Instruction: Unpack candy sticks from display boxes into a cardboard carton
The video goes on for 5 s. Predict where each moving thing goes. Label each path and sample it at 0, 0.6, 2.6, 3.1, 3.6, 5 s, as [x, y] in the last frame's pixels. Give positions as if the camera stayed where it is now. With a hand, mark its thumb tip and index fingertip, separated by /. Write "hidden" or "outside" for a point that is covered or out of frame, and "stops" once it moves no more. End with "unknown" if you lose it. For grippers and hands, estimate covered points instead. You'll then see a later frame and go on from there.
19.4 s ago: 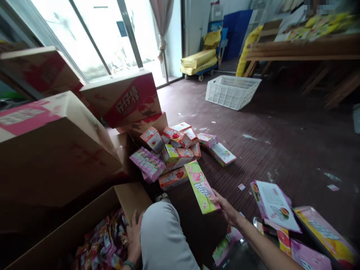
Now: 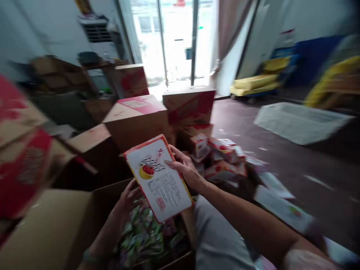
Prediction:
orange and white candy display box: [158, 178] [124, 221] [122, 222] [122, 217] [120, 207] [130, 190]
left hand: [127, 189]/[135, 183] [118, 218]/[125, 203] unknown
right hand: [168, 163]/[166, 146] [135, 187]/[134, 191] [137, 175]/[142, 184] [145, 186]/[145, 191] [141, 185]/[138, 190] [143, 178]/[142, 171]

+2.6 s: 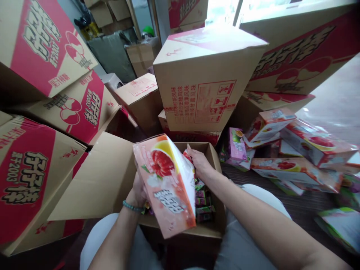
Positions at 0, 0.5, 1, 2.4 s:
orange and white candy display box: [166, 184] [164, 178] [163, 168] [177, 159]
right hand: [184, 144]/[188, 155] [189, 157]/[188, 162] [187, 156]/[181, 158] [197, 153]/[191, 141]

